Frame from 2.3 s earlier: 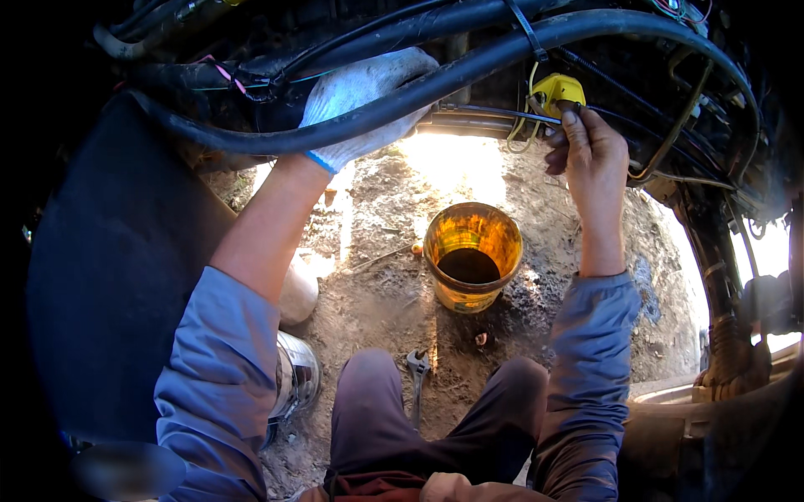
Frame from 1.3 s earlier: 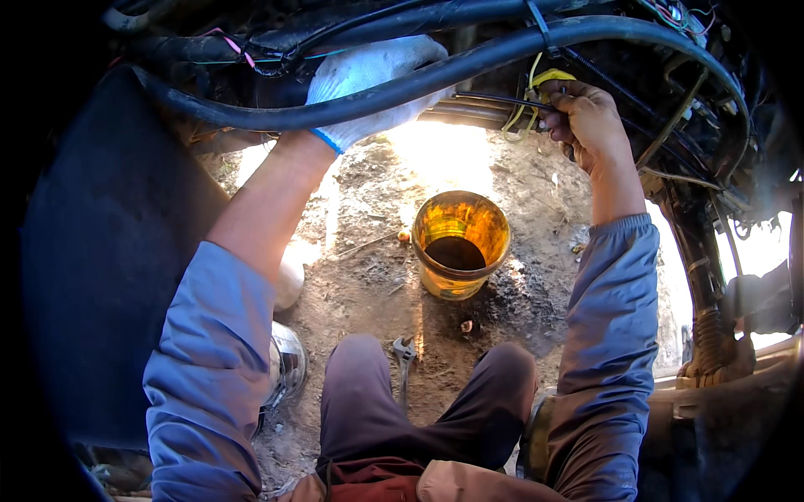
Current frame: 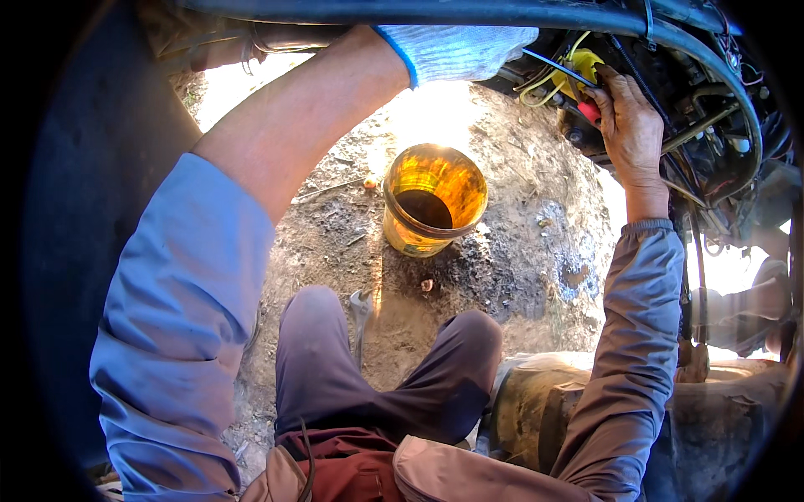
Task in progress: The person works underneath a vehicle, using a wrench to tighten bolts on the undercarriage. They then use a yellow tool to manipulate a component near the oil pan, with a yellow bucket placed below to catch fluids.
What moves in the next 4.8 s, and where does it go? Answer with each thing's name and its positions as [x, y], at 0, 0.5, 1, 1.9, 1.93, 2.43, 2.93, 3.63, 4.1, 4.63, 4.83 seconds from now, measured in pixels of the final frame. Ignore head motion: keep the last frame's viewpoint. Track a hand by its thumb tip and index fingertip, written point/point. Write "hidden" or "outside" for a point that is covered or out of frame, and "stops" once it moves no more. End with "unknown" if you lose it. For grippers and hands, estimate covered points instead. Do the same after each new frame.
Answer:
left hand: [521, 30]/[512, 38] [524, 29]/[513, 28] [517, 29]/[506, 30] [518, 30]/[508, 33] [517, 29]/[507, 32] [516, 39]/[502, 44] [532, 24]/[523, 35] [530, 20]/[526, 34] [526, 16]/[535, 23] [528, 18]/[515, 32] [524, 19]/[512, 29]
right hand: [596, 88]/[601, 66] [593, 89]/[597, 81] [593, 72]/[591, 85] [587, 96]/[594, 95] [587, 96]/[593, 93] [591, 68]/[587, 91] [581, 97]/[595, 86] [588, 79]/[594, 85] [596, 75]/[589, 96] [595, 80]/[593, 108] [595, 82]/[593, 107]

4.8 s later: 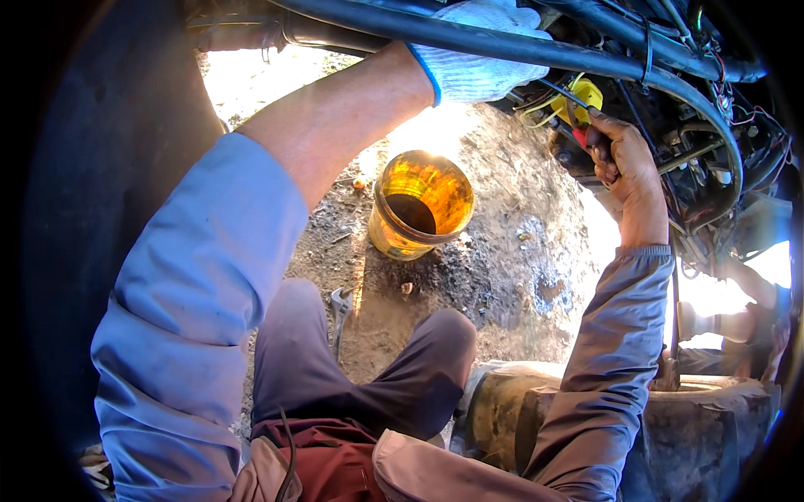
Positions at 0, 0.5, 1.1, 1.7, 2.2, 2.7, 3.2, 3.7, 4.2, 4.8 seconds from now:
left hand: [540, 51]/[527, 58] [541, 52]/[526, 57] [522, 17]/[522, 23] [528, 19]/[528, 32] [534, 23]/[529, 29] [548, 36]/[538, 36] [551, 43]/[544, 41] [541, 43]/[535, 46] [576, 78]/[562, 77] [548, 76]/[538, 85]
right hand: [593, 112]/[589, 136] [586, 139]/[596, 123] [593, 99]/[589, 122] [582, 120]/[601, 107] [588, 121]/[595, 115] [592, 105]/[587, 122] [586, 133]/[595, 112] [588, 109]/[586, 127] [577, 94]/[572, 108] [585, 121]/[598, 100]

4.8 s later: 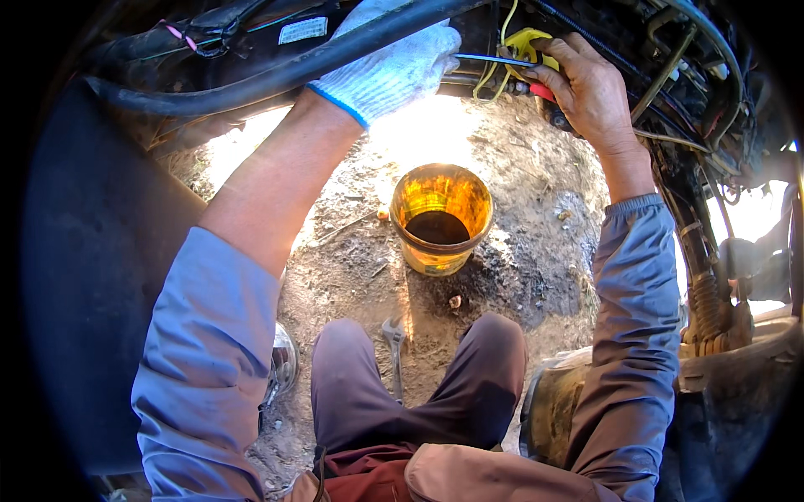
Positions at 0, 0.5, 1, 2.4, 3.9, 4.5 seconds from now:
long black L-shaped hex key: [492, 59] [489, 48] [501, 46] [513, 80] hidden [495, 58]
left hand: [457, 43]/[450, 57] [455, 25]/[438, 27] [456, 37]/[455, 54] [441, 33]/[443, 31] [460, 56]/[444, 52] [462, 60]/[451, 70]
right hand: [537, 69]/[540, 41] [529, 55]/[530, 59] [542, 52]/[545, 60] [533, 59]/[541, 74] [540, 70]/[548, 81] [527, 88]/[544, 75]

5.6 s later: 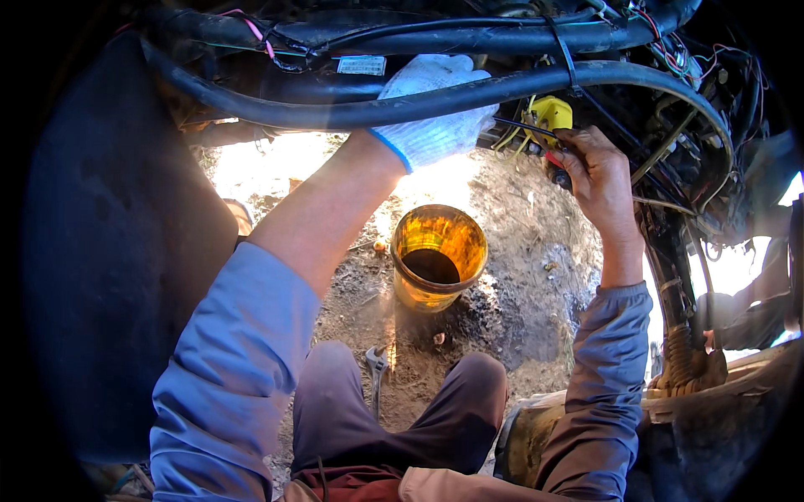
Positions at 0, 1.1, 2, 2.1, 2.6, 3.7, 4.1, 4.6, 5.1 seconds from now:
long black L-shaped hex key: [525, 127] [502, 120] [499, 118] [498, 117] [529, 105] [551, 136] [506, 191] [476, 178] [461, 152]
left hand: [493, 119]/[480, 113] [407, 68]/[409, 50] [456, 48]/[476, 47] [461, 49]/[479, 47] [468, 62]/[479, 52] [460, 79]/[465, 71] [462, 66]/[464, 62] [462, 78]/[456, 64] [456, 76]/[454, 64]
right hand: [561, 153]/[559, 138] [552, 116]/[554, 118] [550, 106]/[549, 128] [546, 106]/[548, 130] [574, 108]/[569, 114] [605, 154]/[597, 152] [546, 188]/[540, 187] [508, 176]/[504, 173] [481, 162]/[475, 155]

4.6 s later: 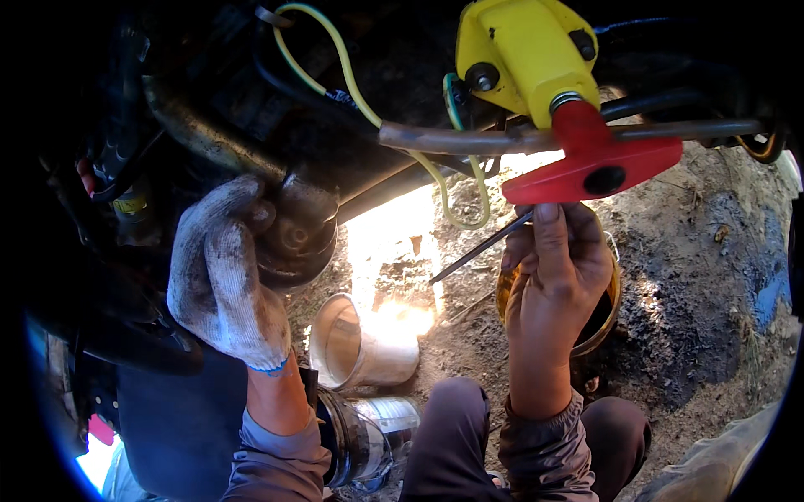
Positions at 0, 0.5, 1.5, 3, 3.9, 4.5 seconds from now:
long black L-shaped hex key: [492, 240] [432, 224] [384, 153] hidden hidden hidden
left hand: [234, 218]/[241, 184] [234, 216]/[239, 187] [238, 205]/[253, 173] [267, 216]/[269, 192] [246, 232]/[226, 220] [242, 239]/[223, 225]
right hand: [552, 203]/[548, 195] [481, 215]/[475, 201] [397, 143]/[380, 128] [398, 114]/[391, 108] [416, 121]/[414, 106] [365, 147]/[373, 114]

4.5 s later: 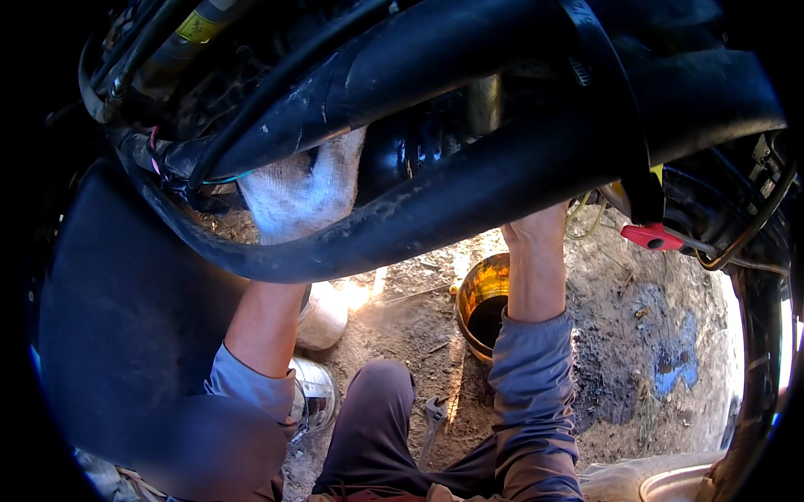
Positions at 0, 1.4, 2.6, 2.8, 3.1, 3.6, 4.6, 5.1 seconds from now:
long black L-shaped hex key: hidden hidden hidden hidden [464, 190] [480, 234] [496, 218] hidden
left hand: [316, 142]/[316, 116] [300, 154]/[301, 130] [314, 134]/[323, 97] [366, 138]/[355, 129] [444, 114]/[442, 97] [357, 90]/[377, 63] [364, 115]/[373, 83] [375, 126]/[384, 90]
right hand: [496, 137]/[511, 118] [509, 140]/[503, 125] [477, 239]/[473, 243] [459, 258]/[460, 255] [472, 206]/[478, 192] [449, 162]/[448, 142] [501, 147]/[491, 135] [495, 140]/[487, 127]

